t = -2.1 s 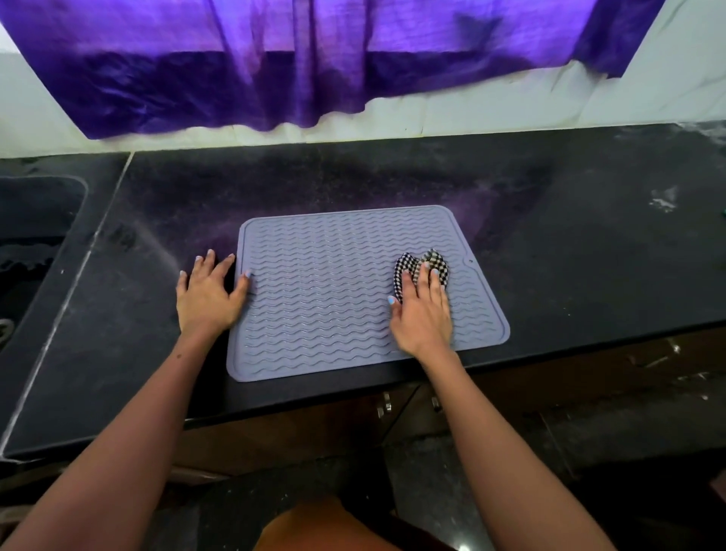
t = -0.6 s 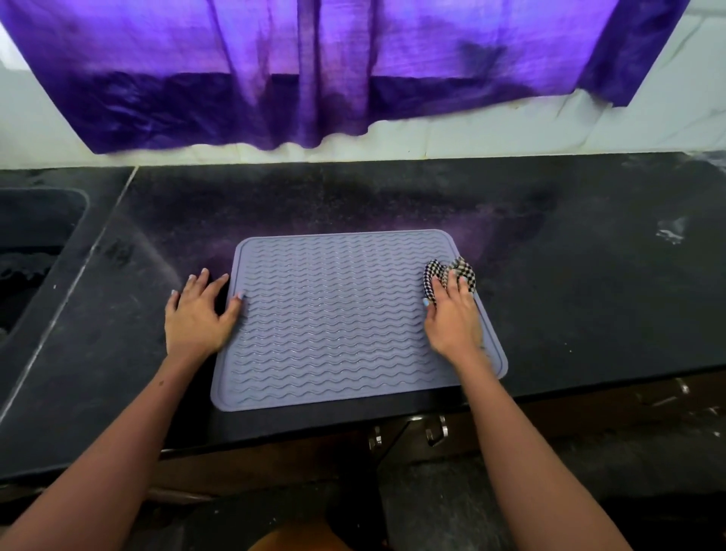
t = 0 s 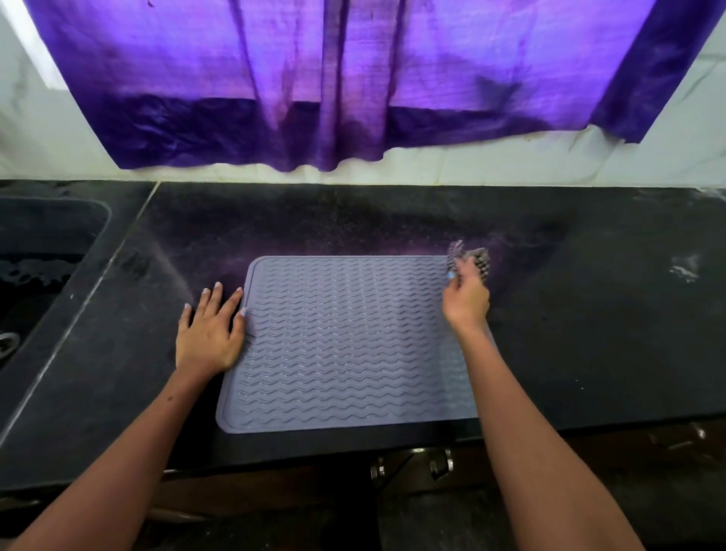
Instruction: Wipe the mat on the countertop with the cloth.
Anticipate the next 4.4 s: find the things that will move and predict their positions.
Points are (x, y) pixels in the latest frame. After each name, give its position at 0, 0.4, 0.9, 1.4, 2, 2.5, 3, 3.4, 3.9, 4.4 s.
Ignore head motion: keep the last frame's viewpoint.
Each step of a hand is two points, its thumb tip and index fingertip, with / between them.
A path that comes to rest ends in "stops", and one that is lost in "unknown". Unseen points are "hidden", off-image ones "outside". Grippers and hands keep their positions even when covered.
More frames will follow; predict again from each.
black-and-white checkered cloth: (467, 261) (433, 276) (394, 267) (402, 262) (349, 272) (304, 272) (309, 269) (264, 277) (268, 299) (265, 312)
left hand: (242, 311)/(235, 289) (244, 311)/(236, 290) (242, 311)/(235, 290) (242, 311)/(235, 289) (240, 311)/(235, 288) (237, 305)/(236, 289) (232, 307)/(239, 279) (234, 307)/(238, 279) (228, 307)/(239, 281) (233, 311)/(236, 284)
right hand: (456, 278)/(459, 256) (424, 298)/(420, 272) (382, 286)/(385, 260) (395, 258)/(384, 254) (342, 299)/(342, 266) (291, 291)/(301, 260) (296, 266)/(305, 249) (248, 302)/(260, 270) (263, 323)/(268, 287) (253, 334)/(256, 303)

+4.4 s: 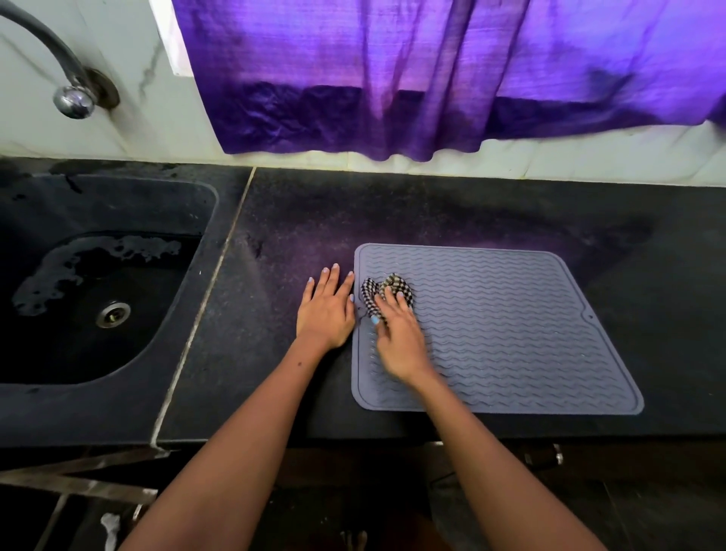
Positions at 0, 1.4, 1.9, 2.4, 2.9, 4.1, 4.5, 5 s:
black-and-white checkered cloth: (387, 296) (464, 329) (535, 315) (498, 328) (533, 325) (588, 323) (606, 347) (634, 316)
left hand: (350, 294)/(348, 269) (357, 317)/(336, 290) stops
right hand: (377, 317)/(375, 288) (444, 359)/(451, 320) (534, 311)/(526, 296) (490, 355)/(481, 318) (514, 346)/(520, 311) (585, 339)/(578, 315) (583, 370)/(593, 337) (630, 315)/(619, 301)

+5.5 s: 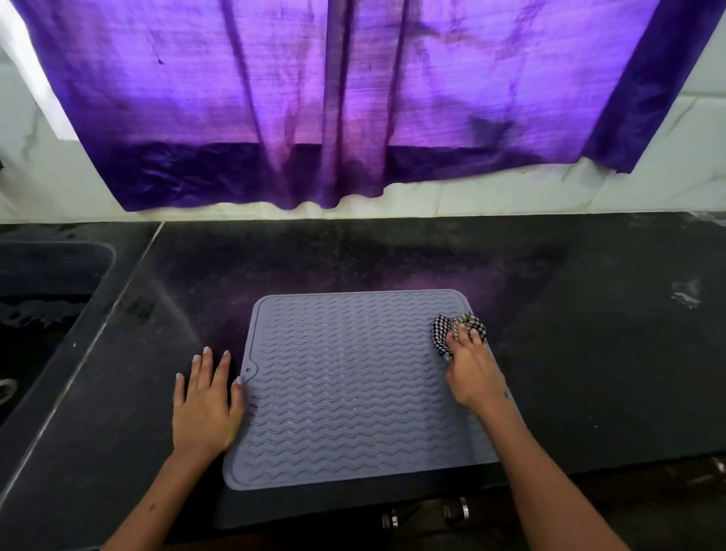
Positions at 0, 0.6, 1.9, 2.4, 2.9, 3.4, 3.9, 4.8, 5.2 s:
black-and-white checkered cloth: (458, 334) (438, 309) (377, 282) (335, 310) (295, 319) (312, 300) (258, 340) (274, 364) (319, 370)
left hand: (238, 380)/(224, 353) (243, 350)/(236, 324) (241, 349)/(237, 322) (242, 348)/(238, 321) (239, 350)/(236, 321) (238, 350)/(238, 321) (233, 354)/(237, 321) (241, 370)/(236, 338) (243, 371)/(235, 340)
right hand: (449, 360)/(448, 329) (422, 329)/(432, 302) (367, 282)/(363, 270) (334, 333)/(329, 300) (297, 344)/(293, 306) (305, 293)/(300, 284) (253, 370)/(248, 326) (273, 397)/(262, 351) (320, 396)/(312, 352)

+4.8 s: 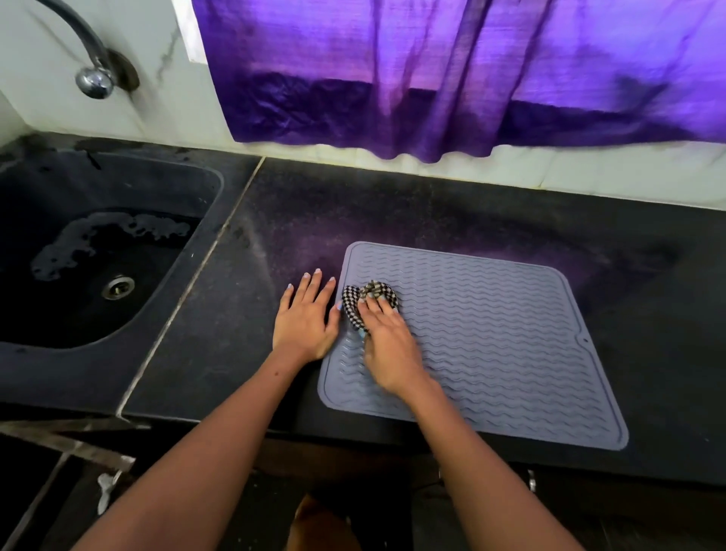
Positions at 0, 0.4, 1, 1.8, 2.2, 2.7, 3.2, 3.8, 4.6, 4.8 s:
black-and-white checkered cloth: (369, 304) (414, 318) (440, 305) (466, 288) (450, 319) (467, 325) (527, 318) (497, 327) (513, 322) (575, 310)
right hand: (364, 334)/(359, 290) (412, 343)/(409, 300) (441, 298)/(426, 293) (468, 318)/(457, 280) (454, 352)/(434, 311) (463, 356)/(452, 312) (525, 317)/(517, 294) (486, 357)/(484, 316) (507, 349)/(514, 312) (575, 312)/(583, 287)

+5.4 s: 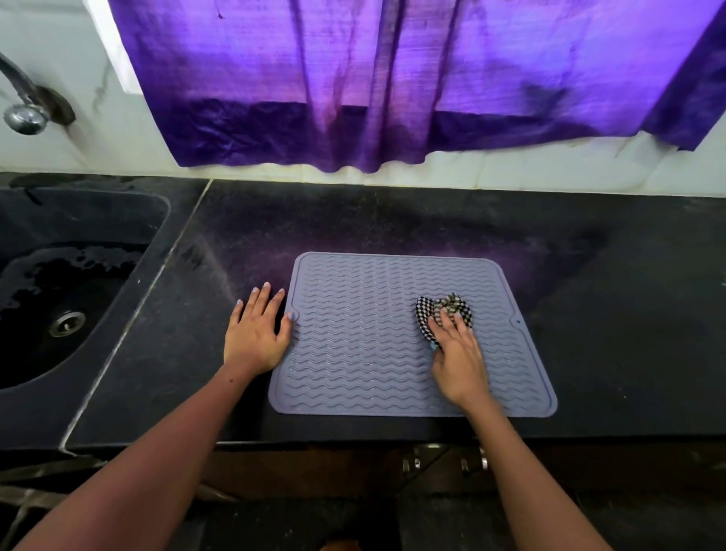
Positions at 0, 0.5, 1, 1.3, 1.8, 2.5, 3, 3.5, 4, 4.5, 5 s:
black-and-white checkered cloth: (444, 317) (482, 321) (533, 322) (512, 332) (550, 334) (522, 340) (426, 344) (383, 347) (387, 329) (328, 344) (305, 358)
right hand: (437, 349)/(431, 310) (472, 349)/(472, 310) (529, 323)/(529, 304) (493, 362)/(498, 326) (529, 354)/(539, 327) (513, 333)/(504, 316) (427, 376)/(410, 339) (383, 382)/(373, 336) (384, 341)/(376, 316) (326, 386)/(314, 346) (299, 414)/(291, 358)

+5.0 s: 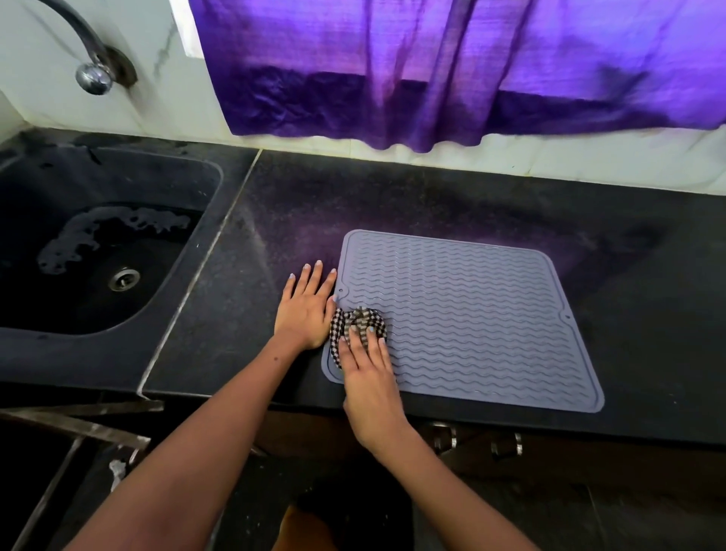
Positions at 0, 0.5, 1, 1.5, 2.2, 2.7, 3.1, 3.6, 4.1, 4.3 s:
black-and-white checkered cloth: (357, 333) (395, 311) (394, 323) (431, 324) (489, 314) (524, 320) (518, 328) (616, 323) (577, 335) (606, 312)
right hand: (350, 385)/(344, 332) (398, 312)/(387, 289) (392, 364)/(377, 319) (429, 359)/(422, 312) (479, 341)/(483, 300) (533, 321)/(527, 308) (493, 353)/(503, 315) (593, 335)/(605, 313) (566, 350)/(565, 325) (595, 314)/(600, 299)

